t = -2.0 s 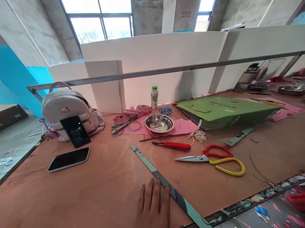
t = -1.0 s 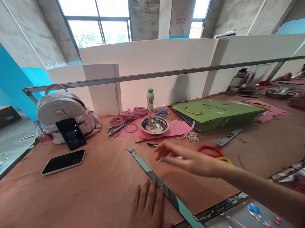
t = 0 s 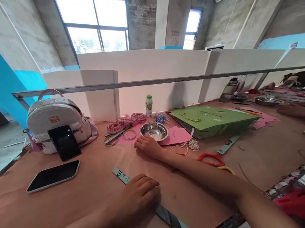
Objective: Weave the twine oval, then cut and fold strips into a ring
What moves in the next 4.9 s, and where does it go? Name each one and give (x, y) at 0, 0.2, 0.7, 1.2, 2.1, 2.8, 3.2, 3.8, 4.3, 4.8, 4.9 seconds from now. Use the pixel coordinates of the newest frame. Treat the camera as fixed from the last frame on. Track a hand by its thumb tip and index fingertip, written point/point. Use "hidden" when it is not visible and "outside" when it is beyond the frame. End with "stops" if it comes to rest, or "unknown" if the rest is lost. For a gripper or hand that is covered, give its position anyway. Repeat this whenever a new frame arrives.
teal and grey printed paper strip: (157, 208) (155, 205) (155, 204) (154, 204) (128, 180) (148, 193) (145, 196) (150, 187) (144, 173) (136, 169) (136, 168)
left hand: (157, 197)/(164, 195) (155, 193)/(160, 196) (152, 192)/(159, 195) (152, 193)/(159, 196) (159, 209)/(162, 200) (144, 186)/(150, 188) (148, 189)/(152, 183) (141, 181)/(151, 171) (139, 172)/(138, 176) (133, 168)/(133, 175) (134, 167)/(133, 174)
right hand: (138, 146)/(137, 146) (138, 148)/(137, 148) (137, 149)/(136, 150) (137, 151)/(135, 150) (136, 150)/(136, 150) (167, 200)/(153, 193) outside (175, 210)/(166, 212) (160, 172)/(153, 171) (142, 168)/(139, 175) (142, 167)/(138, 173)

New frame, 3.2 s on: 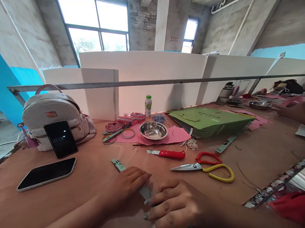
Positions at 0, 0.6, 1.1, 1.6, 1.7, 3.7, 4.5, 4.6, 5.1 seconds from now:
teal and grey printed paper strip: (145, 192) (150, 184) (143, 171) (135, 167) (135, 166) (133, 157) (131, 155) (132, 156) (134, 159)
left hand: (148, 186)/(152, 179) (140, 178)/(151, 169) (138, 170)/(137, 173) (133, 165)/(132, 173) (133, 165)/(132, 172) (131, 158)/(134, 161) (126, 156)/(127, 156) (128, 157)/(128, 159) (129, 158)/(135, 158)
right hand: outside (177, 205)/(168, 208) (160, 169)/(153, 169) (142, 165)/(138, 172) (142, 164)/(137, 170) (139, 157)/(138, 157) (141, 155)/(141, 156) (140, 157)/(141, 158) (143, 163)/(138, 161)

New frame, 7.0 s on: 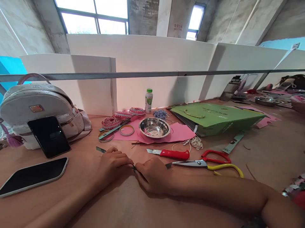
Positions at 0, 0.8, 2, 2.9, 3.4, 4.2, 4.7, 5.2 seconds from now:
teal and grey printed paper strip: (134, 167) (134, 167) (131, 162) (132, 160) (132, 163) (134, 161) (133, 158) (134, 169)
left hand: (134, 164)/(132, 165) (130, 164)/(133, 168) (123, 155)/(128, 156) (126, 155)/(128, 157) (127, 156)/(128, 158) (128, 160)/(135, 162) (126, 156)/(131, 158) (130, 163)/(132, 166)
right hand: (136, 173)/(138, 173) (144, 176)/(138, 169) (143, 175)/(136, 167) (142, 167)/(140, 163) unknown

